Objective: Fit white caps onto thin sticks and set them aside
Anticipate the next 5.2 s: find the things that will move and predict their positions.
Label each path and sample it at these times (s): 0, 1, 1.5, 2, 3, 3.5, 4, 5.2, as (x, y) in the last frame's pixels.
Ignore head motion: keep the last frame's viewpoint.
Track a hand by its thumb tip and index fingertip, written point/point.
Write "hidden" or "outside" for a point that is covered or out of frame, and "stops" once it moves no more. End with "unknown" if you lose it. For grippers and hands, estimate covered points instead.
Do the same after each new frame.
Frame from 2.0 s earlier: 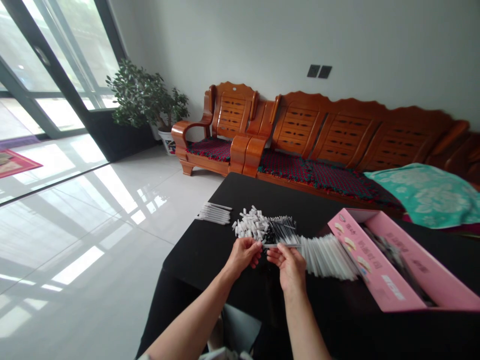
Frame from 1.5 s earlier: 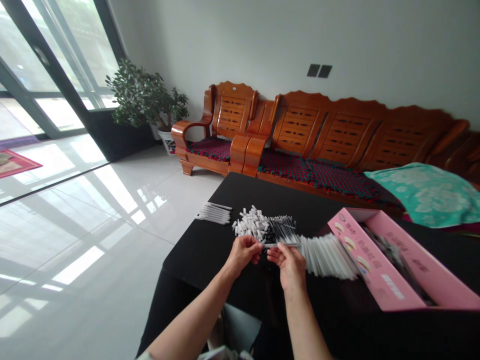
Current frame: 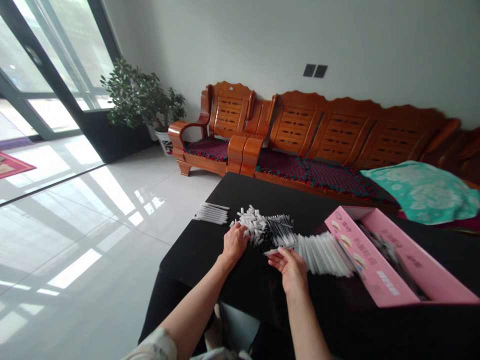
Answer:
translucent white pen barrel: (279, 250) (270, 246) (267, 250) (268, 250) (254, 246) (256, 249) hidden (208, 224)
left hand: (248, 235)/(249, 231) (252, 230)/(252, 229) (248, 228)/(251, 222) (244, 227)/(244, 224) (248, 228)/(245, 232) (246, 228)/(244, 229) unknown
right hand: (278, 247)/(280, 250) (262, 240)/(258, 242) (260, 245)/(256, 247) (261, 245)/(257, 250) (255, 245)/(253, 255) (260, 243)/(255, 250) (274, 251)/(270, 255) (301, 252)/(302, 257)

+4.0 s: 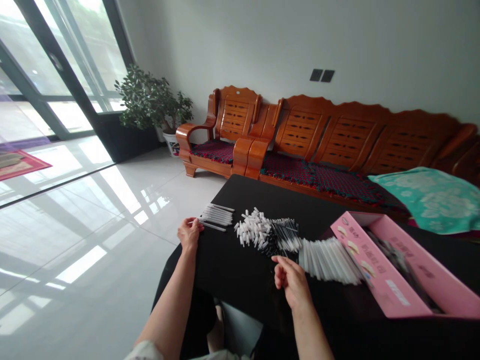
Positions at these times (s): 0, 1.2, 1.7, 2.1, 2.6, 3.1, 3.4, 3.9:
translucent white pen barrel: hidden (306, 254) (306, 254) (307, 253) (307, 253) (304, 250) (301, 239) (294, 235)
right hand: (279, 255)/(275, 258) (306, 257)/(307, 262) (309, 259)/(309, 265) (308, 258)/(307, 264) (308, 259)/(308, 266) (303, 253)/(304, 261) (297, 243)/(298, 248) (288, 239)/(288, 241)

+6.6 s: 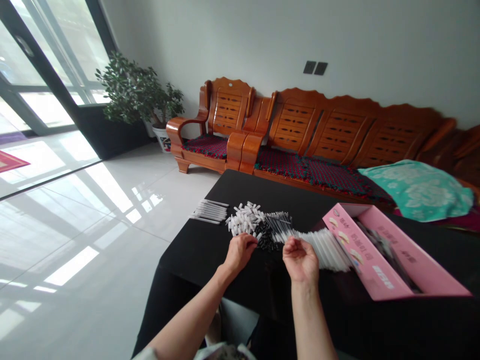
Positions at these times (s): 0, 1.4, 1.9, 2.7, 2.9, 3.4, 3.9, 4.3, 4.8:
translucent white pen barrel: (299, 241) (278, 238) stops
left hand: (255, 245)/(258, 244) (260, 239)/(260, 238) (262, 238)/(260, 237) (259, 232)/(259, 244) (261, 235)/(258, 244) (259, 235)/(258, 237) stops
right hand: (297, 240)/(299, 238) (273, 238)/(273, 238) (272, 237)/(274, 237) (271, 236)/(273, 238) stops

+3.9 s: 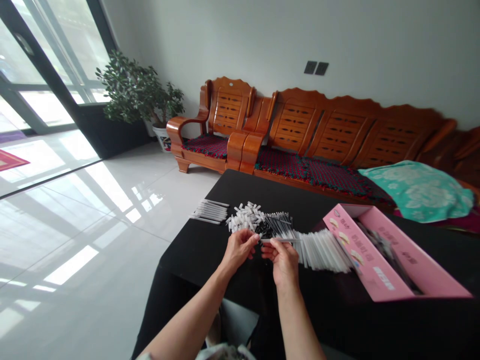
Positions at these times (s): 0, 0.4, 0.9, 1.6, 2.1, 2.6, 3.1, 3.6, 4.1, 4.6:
translucent white pen barrel: (279, 240) (279, 240) (278, 240) (278, 241) (280, 243) (273, 239) (263, 244) (254, 247) (251, 245) (252, 243)
small black pen tip: (259, 240) (260, 240) (258, 240) (261, 242) (264, 247) (259, 253) hidden hidden hidden hidden
white pen cap: hidden hidden hidden hidden hidden (228, 220) (231, 220) (235, 221) (240, 228) (243, 229)
left hand: (261, 236)/(258, 240) (260, 236)/(257, 235) (258, 234)/(257, 244) (262, 245)/(259, 241) (229, 219)/(232, 222) (228, 225)/(232, 223) (235, 219)/(234, 219) (239, 221)/(238, 222) (242, 222)/(243, 224) (245, 223)/(244, 226)

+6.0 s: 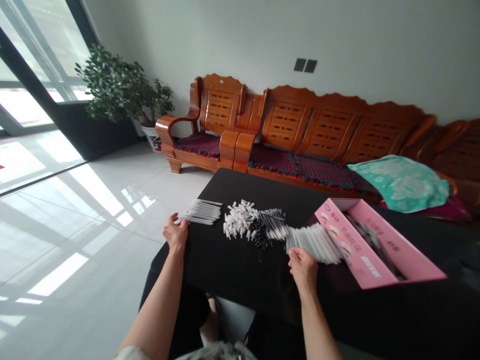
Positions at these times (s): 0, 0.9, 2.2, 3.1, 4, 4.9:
translucent white pen barrel: (290, 243) (294, 235) (280, 245) (280, 244) (278, 238) (288, 240)
thin ink refill: hidden hidden (271, 217) (240, 212) (254, 233) hidden
left hand: (185, 219)/(179, 213) (184, 220)/(181, 213) (265, 221)/(267, 226) (246, 212)/(245, 217) (245, 226)/(243, 227) (251, 242)/(255, 238)
right hand: (289, 249)/(288, 251) (291, 241)/(290, 246) (277, 244)/(277, 248) (277, 243)/(278, 243) (271, 236)/(273, 236) (289, 241)/(290, 239)

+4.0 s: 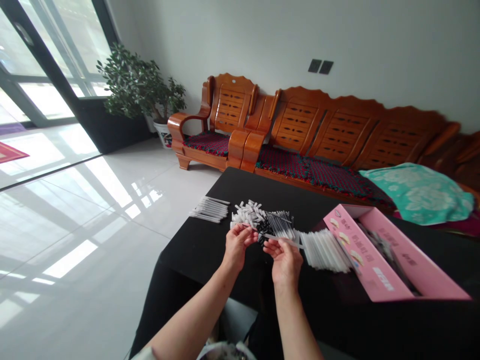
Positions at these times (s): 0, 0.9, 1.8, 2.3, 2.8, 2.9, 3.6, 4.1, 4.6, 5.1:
translucent white pen barrel: (286, 241) (297, 244) (287, 243) stops
left hand: (253, 227)/(251, 227) (257, 243)/(261, 239) (260, 233)/(262, 229) (261, 236)/(264, 233) (264, 239)/(262, 238) (265, 240)/(263, 239) (268, 242)/(264, 242) (264, 236)/(262, 247) stops
right hand: (280, 239)/(281, 238) (298, 245)/(299, 243) (287, 244)/(286, 240) (285, 244)/(284, 239) (282, 243)/(283, 240) stops

